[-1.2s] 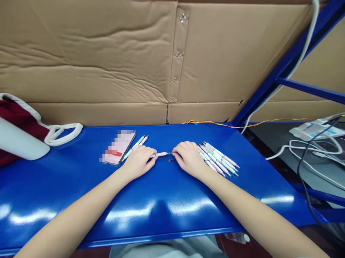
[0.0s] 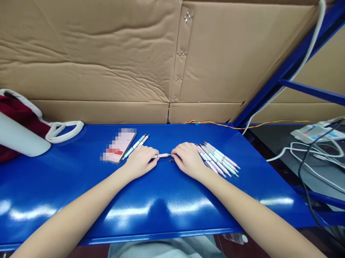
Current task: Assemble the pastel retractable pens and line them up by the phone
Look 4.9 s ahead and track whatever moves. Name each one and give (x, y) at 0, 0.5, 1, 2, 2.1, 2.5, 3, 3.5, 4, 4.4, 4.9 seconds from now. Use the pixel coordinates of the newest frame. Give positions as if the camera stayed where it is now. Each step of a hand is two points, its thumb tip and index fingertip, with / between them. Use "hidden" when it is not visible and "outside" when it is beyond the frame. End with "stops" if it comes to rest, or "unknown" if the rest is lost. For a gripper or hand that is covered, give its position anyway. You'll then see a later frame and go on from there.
pink and white retractable pen: (154, 156) (153, 155) (154, 156) (159, 157) (159, 157) (159, 157) (160, 156) (159, 156) (160, 157) (162, 156) (174, 168)
left hand: (157, 158)/(159, 157) (157, 157)/(158, 156) (158, 158)/(159, 157) (160, 159)/(161, 159) (159, 159)/(161, 159) (159, 159)/(161, 158) (159, 158)/(161, 157) (159, 159)/(163, 154) (158, 159)/(162, 158) (160, 160)/(164, 156) (171, 178)/(174, 165)
right hand: (174, 154)/(173, 155) (172, 159)/(171, 150) (173, 156)/(172, 156) (172, 156)/(171, 158) (172, 157)/(170, 159) (173, 158)/(171, 154) (172, 155)/(168, 153) (170, 158)/(169, 152) (172, 155)/(172, 160) (173, 153)/(172, 157) (181, 142)/(181, 148)

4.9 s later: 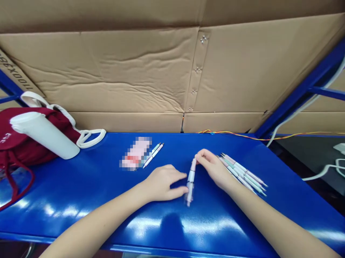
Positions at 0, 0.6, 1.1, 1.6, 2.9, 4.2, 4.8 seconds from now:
pink and white retractable pen: (191, 181) (219, 204) (221, 213) (212, 169) (219, 172) stops
pink and white retractable pen: (153, 156) (153, 156) (156, 156) (158, 160) (175, 171) (175, 173) (168, 169)
small metal pen tip cone: hidden hidden hidden (172, 148) hidden (192, 174) (196, 170)
left hand: (187, 191)/(190, 178) (163, 158)/(159, 158) (158, 156)/(153, 159) (161, 159)/(156, 162) (176, 172)/(175, 172) (176, 174)/(176, 174) (172, 169)/(172, 169)
right hand: (197, 154)/(197, 160) (203, 203)/(206, 188) (211, 211)/(210, 196) (205, 164)/(209, 163) (188, 172)/(187, 175) (190, 176)/(189, 177) (197, 168)/(193, 170)

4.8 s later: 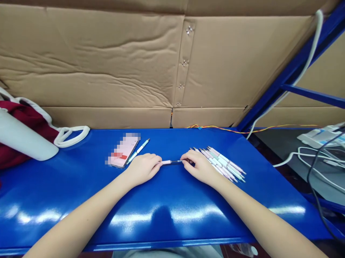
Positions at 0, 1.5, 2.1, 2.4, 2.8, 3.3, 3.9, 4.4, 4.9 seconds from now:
pink and white retractable pen: (157, 163) (150, 160) (149, 164) (149, 164) (151, 162) (153, 162) (154, 164) (155, 164) (158, 166)
small metal pen tip cone: (182, 162) (179, 162) (171, 168) (173, 170) (177, 173) (181, 177) stops
left hand: (161, 163)/(161, 163) (156, 159)/(155, 158) (170, 170)/(169, 169) (169, 170)/(168, 170) (154, 163)/(151, 157) (153, 162)/(152, 163) (156, 165)/(155, 164) (157, 165)/(156, 165) (159, 167)/(158, 166)
right hand: (185, 161)/(181, 162) (182, 161)/(180, 162) (172, 169)/(172, 170) (178, 167)/(177, 167) (171, 173)/(168, 168) (181, 158)/(179, 159) (178, 160)/(176, 162) (178, 160)/(176, 161) (177, 162)/(173, 159)

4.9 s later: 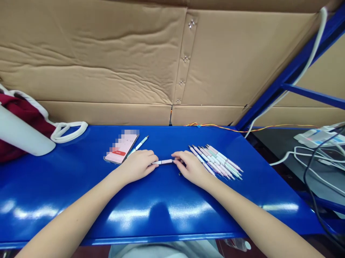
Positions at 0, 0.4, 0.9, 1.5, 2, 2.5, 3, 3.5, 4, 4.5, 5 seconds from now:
pink and white retractable pen: (157, 163) (154, 160) (153, 160) (156, 160) (157, 162) (159, 161) (158, 162) (159, 162) (160, 161) (178, 166) (206, 170)
small metal pen tip cone: (180, 173) (180, 173) (180, 173) (178, 160) (174, 161) (175, 162) hidden hidden hidden hidden hidden
left hand: (158, 164)/(157, 163) (155, 160)/(154, 161) (155, 160)/(153, 161) (156, 162)/(156, 162) (158, 162)/(157, 162) (158, 162)/(158, 162) (158, 163)/(158, 162) (158, 163)/(158, 162) (158, 163)/(158, 162) (164, 166)/(163, 162) (142, 149)/(141, 146)
right hand: (175, 159)/(171, 156) (188, 175)/(179, 169) (184, 176)/(176, 170) (181, 162)/(180, 163) (178, 161)/(176, 162) (177, 159)/(174, 165) (175, 164)/(174, 162) (176, 162)/(176, 166) (176, 163)/(175, 164) (191, 148)/(189, 151) (187, 151)/(194, 154)

